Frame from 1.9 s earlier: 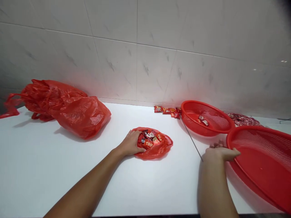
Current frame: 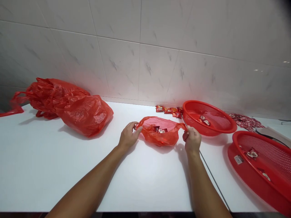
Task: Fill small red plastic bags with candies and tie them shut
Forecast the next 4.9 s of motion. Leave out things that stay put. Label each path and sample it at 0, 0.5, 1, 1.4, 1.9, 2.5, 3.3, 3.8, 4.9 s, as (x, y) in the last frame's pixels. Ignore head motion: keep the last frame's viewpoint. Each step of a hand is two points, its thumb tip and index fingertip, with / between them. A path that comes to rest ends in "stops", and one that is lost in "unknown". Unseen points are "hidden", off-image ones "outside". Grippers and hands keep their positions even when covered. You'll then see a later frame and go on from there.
small red plastic bag: (160, 132) (161, 133) (159, 132) (158, 133) (158, 134) (157, 129) (165, 118) (151, 124) (155, 135)
left hand: (141, 128)/(139, 125) (143, 132)/(139, 134) (137, 130)/(138, 127) (137, 133)/(140, 129) (135, 135)/(139, 134) (139, 129)/(140, 136) (135, 85)/(138, 81) (146, 98)/(146, 95) (158, 116)/(161, 120)
right hand: (188, 126)/(188, 134) (181, 127)/(183, 134) (190, 126)/(185, 123) (177, 128)/(176, 124) (180, 124)/(173, 123) (168, 104)/(165, 112) (197, 93)/(197, 92) (180, 103)/(180, 101) (144, 129)/(147, 129)

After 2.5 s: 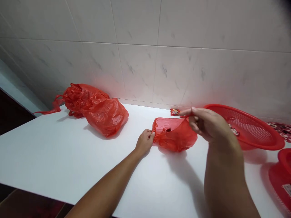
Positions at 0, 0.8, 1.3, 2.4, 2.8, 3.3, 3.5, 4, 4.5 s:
small red plastic bag: (175, 135) (187, 125) (170, 131) (176, 144) (182, 145) (184, 143) (183, 141) (173, 144) (173, 140)
left hand: (154, 133)/(155, 140) (155, 88)/(158, 84) (165, 102)/(165, 98) (180, 123)/(182, 127) (174, 118)/(175, 115) (177, 131)/(176, 118) (179, 133)/(182, 111) (167, 129)/(175, 121) (172, 107)/(177, 106)
right hand: (190, 108)/(186, 117) (232, 96)/(231, 96) (205, 108)/(205, 106) (163, 136)/(166, 136) (177, 116)/(167, 134) (183, 108)/(177, 126) (180, 125)/(179, 131) (180, 135)/(177, 137) (180, 116)/(170, 121)

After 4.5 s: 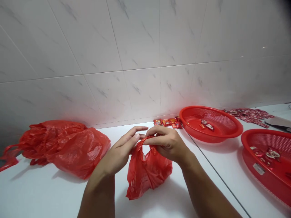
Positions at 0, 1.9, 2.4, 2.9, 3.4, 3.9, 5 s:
small red plastic bag: (148, 170) (151, 199) hidden hidden hidden hidden hidden
stuffed red plastic bag of spare bags: (82, 153) (82, 153) (82, 153) (82, 153) (82, 153) (97, 149) hidden
left hand: (141, 134)/(149, 128) (156, 172)/(157, 169) unknown
right hand: (151, 141)/(142, 149) (144, 158)/(159, 169) (164, 172)/(162, 169) (165, 169)/(161, 161) (156, 162)/(154, 155) (159, 158)/(158, 152) (160, 162)/(157, 155)

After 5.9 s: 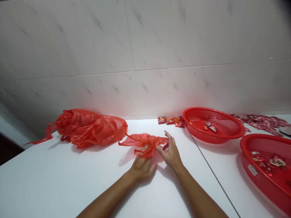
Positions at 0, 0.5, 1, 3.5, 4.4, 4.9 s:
large red plastic colander: (269, 168) (269, 168) (269, 168) (269, 168) (172, 135) (140, 124)
small red plastic bag: (145, 144) (145, 148) (147, 153) (156, 161) (156, 161) (151, 165)
left hand: (154, 163)/(155, 146) (140, 149)/(144, 149) (146, 157)/(140, 152) (148, 169)/(146, 152) (147, 169)/(147, 155) (143, 165)/(144, 150)
right hand: (158, 147)/(163, 134) (165, 147)/(161, 150) (144, 172)/(135, 167) unknown

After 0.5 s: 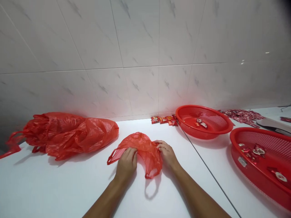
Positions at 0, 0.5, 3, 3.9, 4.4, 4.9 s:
large red plastic colander: (264, 160) (264, 160) (264, 160) (182, 140) (132, 127) (143, 119)
small red plastic bag: (140, 151) (142, 157) (152, 165) (152, 165) (147, 170) (146, 164)
left hand: (135, 153)/(138, 153) (141, 161)/(134, 157) (144, 175)/(141, 156) (143, 175)/(142, 159) (138, 170)/(139, 154) (138, 161)/(136, 155)
right hand: (161, 149)/(157, 152) (140, 180)/(130, 176) unknown

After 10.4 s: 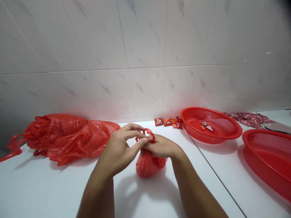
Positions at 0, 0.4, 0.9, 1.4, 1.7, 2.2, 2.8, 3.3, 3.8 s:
small red plastic bag: (150, 162) (154, 158) (155, 154) (151, 158) (150, 150) (153, 151) (149, 156) (150, 160) (151, 158)
left hand: (145, 138)/(147, 139) (142, 136)/(144, 143) (154, 146)/(158, 130) (148, 132)/(154, 125) (144, 134)/(148, 133) (141, 135)/(142, 131) (150, 141)/(154, 142) (147, 137)/(149, 137) (129, 144)/(131, 138)
right hand: (139, 145)/(144, 156) (150, 125)/(148, 138) (153, 146)/(154, 147) (160, 136)/(152, 136) (155, 134)/(147, 137) (165, 133)/(165, 139) (161, 134)/(160, 139) (162, 147)/(167, 150) (169, 145)/(173, 148)

